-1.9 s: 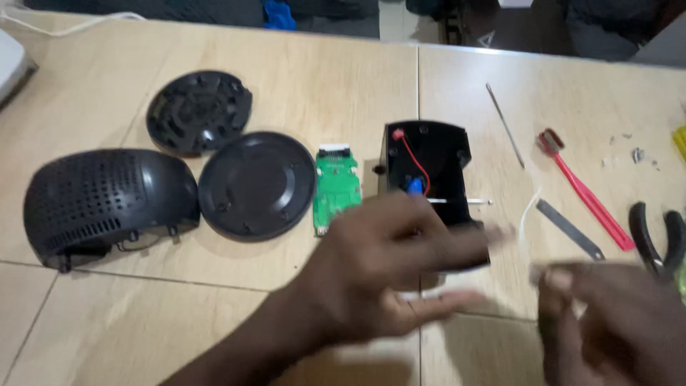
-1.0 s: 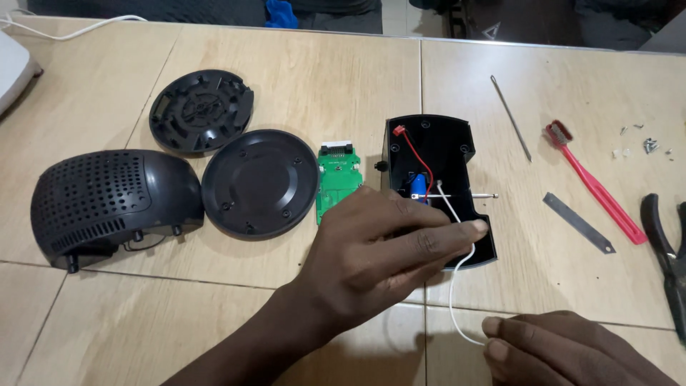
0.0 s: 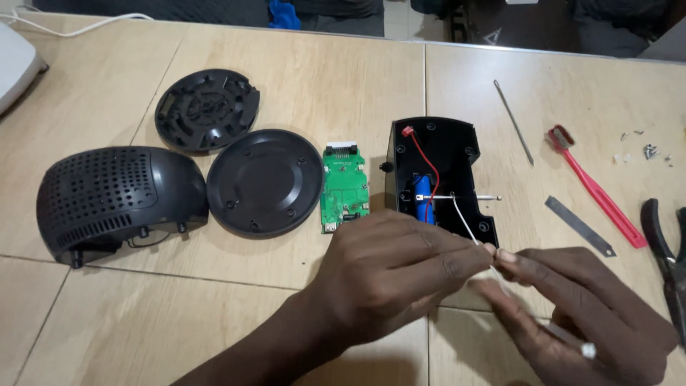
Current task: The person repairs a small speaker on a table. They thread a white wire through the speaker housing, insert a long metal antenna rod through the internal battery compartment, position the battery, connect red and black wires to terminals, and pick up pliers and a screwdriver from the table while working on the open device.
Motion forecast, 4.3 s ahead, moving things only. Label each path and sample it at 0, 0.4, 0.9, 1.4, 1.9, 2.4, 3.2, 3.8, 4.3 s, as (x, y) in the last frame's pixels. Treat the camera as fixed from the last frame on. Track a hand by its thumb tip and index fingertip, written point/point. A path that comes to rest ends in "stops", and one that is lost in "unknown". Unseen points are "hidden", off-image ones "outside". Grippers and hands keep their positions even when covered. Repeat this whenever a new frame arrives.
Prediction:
white wire with connector: (498, 273) (540, 226) (508, 151) (504, 163) (511, 158) (519, 146) (473, 142) (436, 120) (450, 124)
black speaker housing with blue battery: (442, 191) (442, 191) (458, 192) (465, 191) (470, 194) (481, 199) (472, 220) (461, 233) (459, 244)
telescopic metal antenna: (457, 197) (457, 197) (467, 194) (464, 181) (467, 184) (481, 178) (462, 200) (450, 222) (447, 237)
left hand: (470, 265)/(488, 259) (452, 217)/(453, 214) (416, 177)/(418, 181) (427, 195)/(427, 165) (432, 194)/(431, 179) (438, 183)/(432, 187) (430, 177)/(416, 201) (393, 162)/(393, 199) (400, 169)/(421, 182)
right hand: (479, 280)/(503, 254) (543, 219)/(545, 225) (507, 156)/(498, 152) (489, 173)/(491, 163) (498, 166)/(488, 163) (514, 155)/(501, 159) (508, 156)/(469, 153) (482, 213)/(469, 214) (472, 235)/(474, 230)

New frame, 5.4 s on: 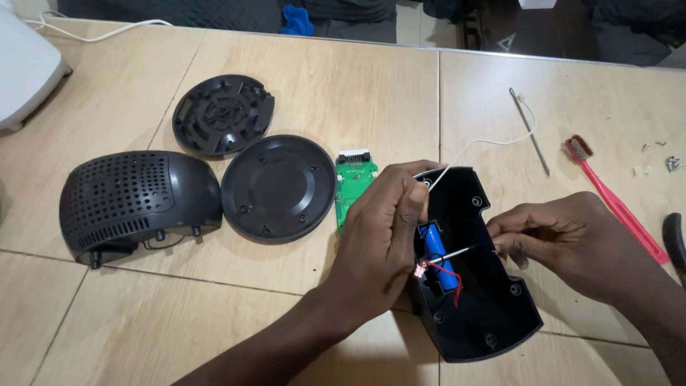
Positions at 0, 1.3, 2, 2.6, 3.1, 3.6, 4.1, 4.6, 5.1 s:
white wire with connector: (468, 144) (467, 142) (466, 143) (470, 147) (472, 148) (470, 148) (465, 152) (466, 152) (468, 158)
black speaker housing with blue battery: (469, 265) (476, 260) (482, 257) (485, 259) stops
telescopic metal antenna: (456, 253) (456, 248) (460, 247) (463, 248) (466, 247) (466, 246) (468, 240) (463, 240) (465, 245)
left hand: (417, 186)/(422, 220) (420, 194)/(425, 219) (423, 195)/(429, 218) (429, 200)/(433, 220) (434, 201)/(435, 222) (433, 203)/(432, 220) (432, 201)/(436, 207) (436, 210)/(431, 222) (437, 211)/(435, 220)
right hand: (495, 242)/(486, 249) (497, 231)/(488, 235) (498, 227)/(486, 232) (497, 231)/(487, 225) (499, 231)/(489, 221) (502, 226)/(491, 220) (510, 215)/(491, 200) (511, 203)/(485, 204) (507, 211)/(485, 210)

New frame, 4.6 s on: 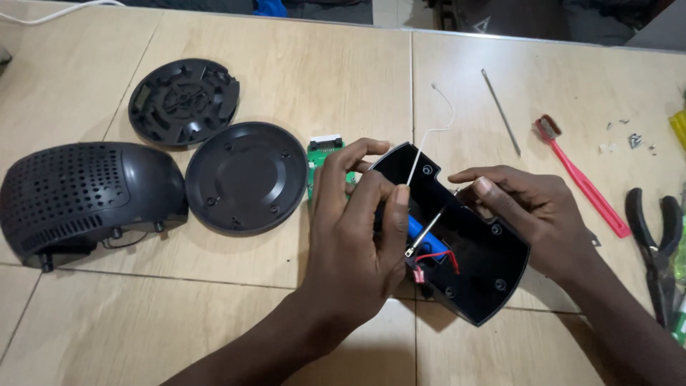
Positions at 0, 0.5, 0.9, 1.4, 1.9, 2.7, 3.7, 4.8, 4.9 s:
white wire with connector: (428, 132) (430, 137) (430, 183) (417, 146) (393, 81) (523, 187) (475, 207) stops
black speaker housing with blue battery: (452, 236) (455, 239) (455, 234) (448, 234) (432, 231) (438, 244) (429, 238) (423, 244) (421, 244)
telescopic metal antenna: (432, 223) (435, 228) (432, 218) (431, 226) (431, 228) (440, 243) (449, 242) (470, 233) (481, 228)
left hand: (397, 193)/(394, 206) (398, 194)/(398, 204) (404, 207)/(415, 203) (384, 193)/(405, 187) (365, 147)/(364, 175) (447, 221)/(444, 211) (420, 248)/(434, 240) (398, 241)/(416, 244) (404, 238)/(414, 239)
right hand: (479, 184)/(455, 186) (475, 192)/(454, 192) (482, 193)/(459, 187) (468, 208)/(459, 200) (468, 233)/(472, 230) (541, 190)/(531, 186) (472, 259)/(466, 235) (534, 223)/(534, 219) (557, 209)/(550, 217)

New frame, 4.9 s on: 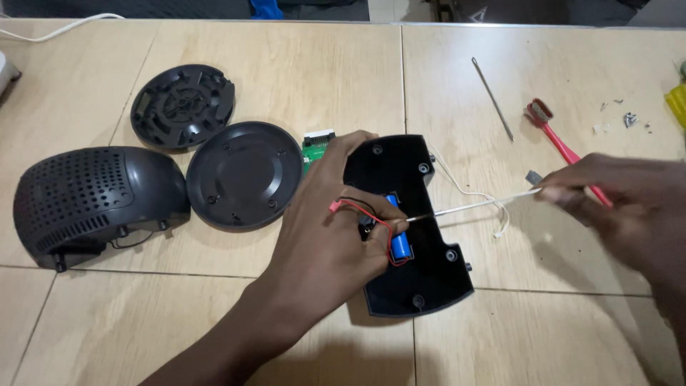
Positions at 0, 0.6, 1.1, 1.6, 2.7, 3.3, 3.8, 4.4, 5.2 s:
black speaker housing with blue battery: (411, 226) (404, 223) (403, 218) (412, 218) (418, 210) (418, 211) (420, 209) (424, 207) (442, 221)
telescopic metal antenna: (466, 207) (512, 186) (469, 192) (436, 208) (452, 202) (451, 202) (450, 199) (455, 192) (457, 158)
left hand: (393, 222)/(403, 222) (389, 225)/(374, 143) (385, 218)/(395, 218) (398, 225)/(403, 222) (394, 290)/(405, 202) (395, 285)/(403, 204) (394, 285)/(403, 202) (402, 285)/(395, 213) (430, 291)/(399, 249)
right hand: (544, 187)/(539, 196) (641, 145)/(627, 154) (505, 186)/(503, 172) (455, 203)/(446, 206) (473, 197)/(459, 202) (470, 205)/(456, 204) (476, 201)/(459, 203) (477, 204)/(457, 189) (454, 219)/(456, 180)

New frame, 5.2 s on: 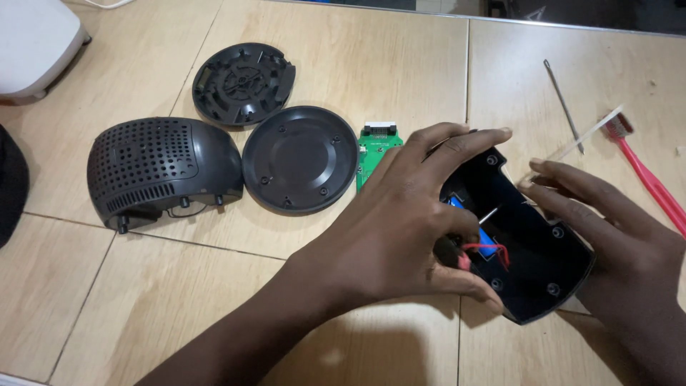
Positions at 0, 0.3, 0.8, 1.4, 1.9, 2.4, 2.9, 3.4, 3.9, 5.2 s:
white wire with connector: (502, 162) (502, 162) (502, 162) (502, 162) (547, 160) (599, 158) (588, 197) (587, 190) (563, 175) (514, 168)
black speaker housing with blue battery: (510, 234) (512, 238) (506, 225) (502, 224) (497, 215) (502, 201) (506, 205) (502, 202) (486, 214) (455, 202)
telescopic metal antenna: (541, 168) (539, 153) (512, 149) (475, 135) (472, 130) (471, 123) (485, 119) (479, 121) (415, 157) (415, 157)
left hand: (495, 306)/(460, 257) (481, 293)/(474, 254) (506, 288)/(475, 241) (538, 290)/(483, 251) (536, 275)/(500, 232) (549, 288)/(509, 232) (512, 221)/(516, 202) (508, 200)/(505, 195) (502, 202)/(492, 197) (471, 176)/(471, 184)
right hand: (521, 232)/(528, 191) (521, 234)/(528, 182) (553, 205)/(557, 175) (578, 210)/(576, 209) (577, 227)/(573, 212) (643, 175)/(652, 173) (658, 196)/(663, 191) (647, 194)/(656, 186) (640, 208)/(640, 168) (526, 247)/(574, 182)

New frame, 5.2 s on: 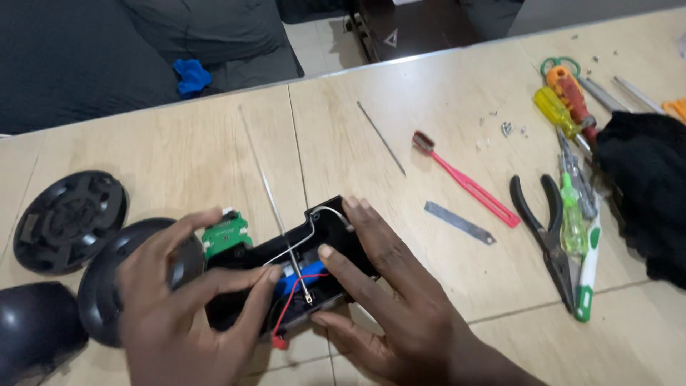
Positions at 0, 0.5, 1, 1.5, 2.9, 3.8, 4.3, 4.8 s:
white wire with connector: (309, 236) (287, 237) stops
small metal screw: hidden hidden hidden hidden hidden (531, 140) (518, 147) (542, 137)
left hand: (268, 261)/(264, 272) (391, 341)/(402, 322) (461, 298)/(461, 253) (472, 287)/(466, 233) (475, 283)/(461, 244) (474, 282)/(464, 246) (471, 282)/(463, 248) (417, 248)/(428, 227)
right hand: (314, 322)/(325, 253) (386, 239)/(385, 216) (509, 155)/(505, 145) (475, 166)/(471, 146) (490, 172)/(514, 173) (550, 158)/(541, 144) (524, 152)/(524, 141) (549, 140)/(549, 139)

